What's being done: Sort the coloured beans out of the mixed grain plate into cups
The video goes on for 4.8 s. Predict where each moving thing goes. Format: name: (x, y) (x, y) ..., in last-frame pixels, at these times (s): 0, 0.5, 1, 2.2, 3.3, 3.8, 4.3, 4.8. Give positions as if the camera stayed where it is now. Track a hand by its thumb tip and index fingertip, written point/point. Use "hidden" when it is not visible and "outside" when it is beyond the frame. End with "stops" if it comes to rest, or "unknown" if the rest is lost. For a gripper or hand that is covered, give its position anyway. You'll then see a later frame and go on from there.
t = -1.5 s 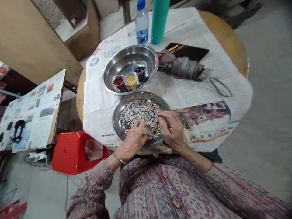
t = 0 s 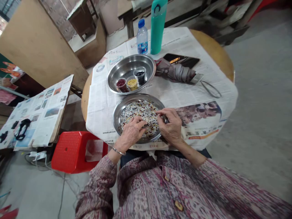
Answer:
left hand: (144, 129)/(146, 126) (129, 124)/(129, 127) (127, 123)/(129, 125) (130, 125)/(129, 128) (124, 127)/(129, 126) (127, 124)/(130, 125) (131, 122)/(134, 123) (130, 121)/(134, 122)
right hand: (159, 115)/(155, 114) (159, 116)/(154, 114) (155, 115)/(154, 115) (154, 116)/(152, 117) (153, 116)/(151, 117) (154, 117)/(152, 118) (153, 114)/(152, 116) (152, 112)/(151, 115)

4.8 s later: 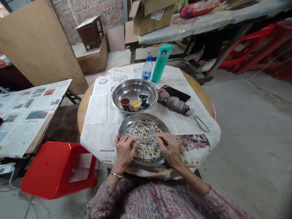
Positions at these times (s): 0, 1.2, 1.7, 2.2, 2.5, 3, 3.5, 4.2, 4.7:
left hand: (133, 141)/(136, 143) (123, 125)/(123, 124) stops
right hand: (156, 137)/(154, 138) (137, 126)/(135, 123) (147, 146)/(146, 147) (134, 142)/(131, 138) (142, 143)/(138, 143) (141, 139)/(137, 140) (157, 145)/(150, 140) (147, 134)/(144, 131) (143, 147)/(138, 146)

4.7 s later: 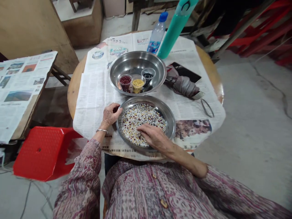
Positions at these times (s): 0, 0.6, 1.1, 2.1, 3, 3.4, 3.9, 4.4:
right hand: (142, 132)/(136, 132) (144, 133)/(139, 134) (138, 126)/(134, 125) (151, 128)/(145, 126) (130, 126)/(124, 124) (126, 122)/(125, 121) (156, 126)/(152, 119) (130, 136)/(127, 137)

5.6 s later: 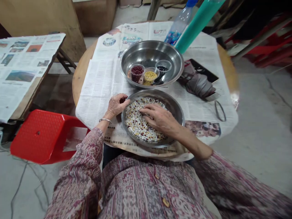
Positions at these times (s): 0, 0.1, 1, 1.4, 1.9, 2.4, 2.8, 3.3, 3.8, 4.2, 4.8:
right hand: (143, 117)/(137, 114) (132, 117)/(130, 110) (134, 121)/(130, 120) (136, 109)/(133, 109) (141, 128)/(138, 131) (145, 121)/(141, 119) (141, 115)/(138, 114) (144, 127)/(138, 128) (136, 113)/(132, 110) (136, 111)/(134, 111) (141, 125)/(136, 125)

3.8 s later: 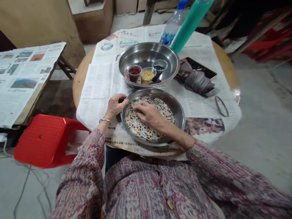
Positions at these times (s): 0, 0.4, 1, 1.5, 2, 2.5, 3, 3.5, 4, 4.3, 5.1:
left hand: (127, 100)/(127, 100) (127, 100)/(126, 100) (128, 100)/(128, 100) (128, 100)/(127, 100) (127, 100)/(127, 100) (128, 100)/(127, 100) (118, 105)/(117, 105) (126, 141)/(123, 140) (124, 140)/(126, 142) (123, 131)/(125, 135) (123, 142)/(124, 143)
right hand: (136, 113)/(132, 110) (135, 111)/(134, 112) (141, 125)/(137, 125) (130, 121)/(128, 119) (143, 102)/(139, 99) (151, 124)/(150, 127) (158, 112)/(153, 109) (165, 128)/(166, 127) (164, 130)/(164, 129) stops

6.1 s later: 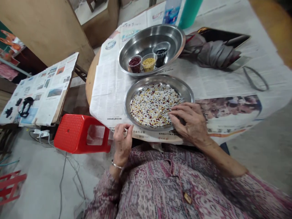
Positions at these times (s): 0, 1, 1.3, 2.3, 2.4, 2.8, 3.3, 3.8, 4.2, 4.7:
left hand: (132, 124)/(132, 127) (127, 122)/(128, 126) (136, 107)/(136, 106) (155, 130)/(153, 132) (152, 130)/(152, 132) (132, 120)/(132, 122) (122, 115)/(122, 118) (126, 126)/(126, 127) (145, 133)/(144, 132) (134, 126)/(135, 128)

